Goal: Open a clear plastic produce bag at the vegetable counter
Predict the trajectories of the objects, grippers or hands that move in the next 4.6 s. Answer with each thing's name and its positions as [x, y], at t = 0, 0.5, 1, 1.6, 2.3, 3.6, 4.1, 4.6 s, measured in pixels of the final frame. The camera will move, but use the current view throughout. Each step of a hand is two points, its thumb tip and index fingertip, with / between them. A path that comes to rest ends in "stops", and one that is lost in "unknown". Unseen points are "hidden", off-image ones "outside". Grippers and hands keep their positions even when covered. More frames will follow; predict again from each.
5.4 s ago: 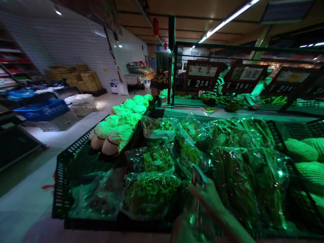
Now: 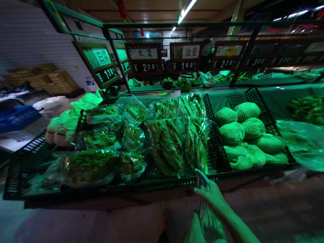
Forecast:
clear plastic spray bottle: [209, 213] [217, 208] [176, 173] [165, 122] [189, 113] [214, 202] [227, 191] [215, 142]
right hand: [195, 188]/[195, 172] [205, 183]/[203, 169] [167, 157]/[167, 154] [158, 109]/[161, 109] [187, 100]/[190, 99] [204, 180]/[204, 179] [216, 170]/[215, 167] [204, 128]/[203, 127]

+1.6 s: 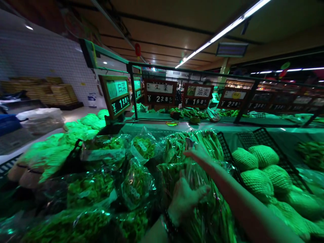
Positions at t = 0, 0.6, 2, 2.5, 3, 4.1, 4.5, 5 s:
clear plastic spray bottle: [195, 174] [222, 163] outside outside [263, 211] [318, 216] outside outside
left hand: [209, 188]/[193, 172] [234, 170]/[218, 162] outside outside [282, 229]/[258, 210] outside/[317, 222] outside outside
right hand: [185, 153]/[187, 153] [214, 142]/[219, 143] outside outside [240, 183]/[237, 180] unknown

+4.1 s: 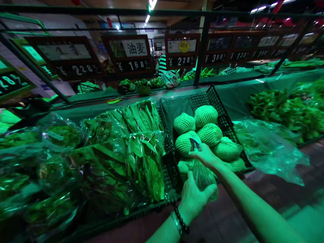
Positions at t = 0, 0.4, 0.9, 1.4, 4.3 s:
clear plastic spray bottle: [202, 171] [222, 213] [251, 231] [240, 207] [256, 173]
left hand: [215, 187]/[202, 176] [238, 235]/[221, 217] outside/[250, 235] [256, 228]/[237, 211] [275, 189]/[254, 174]

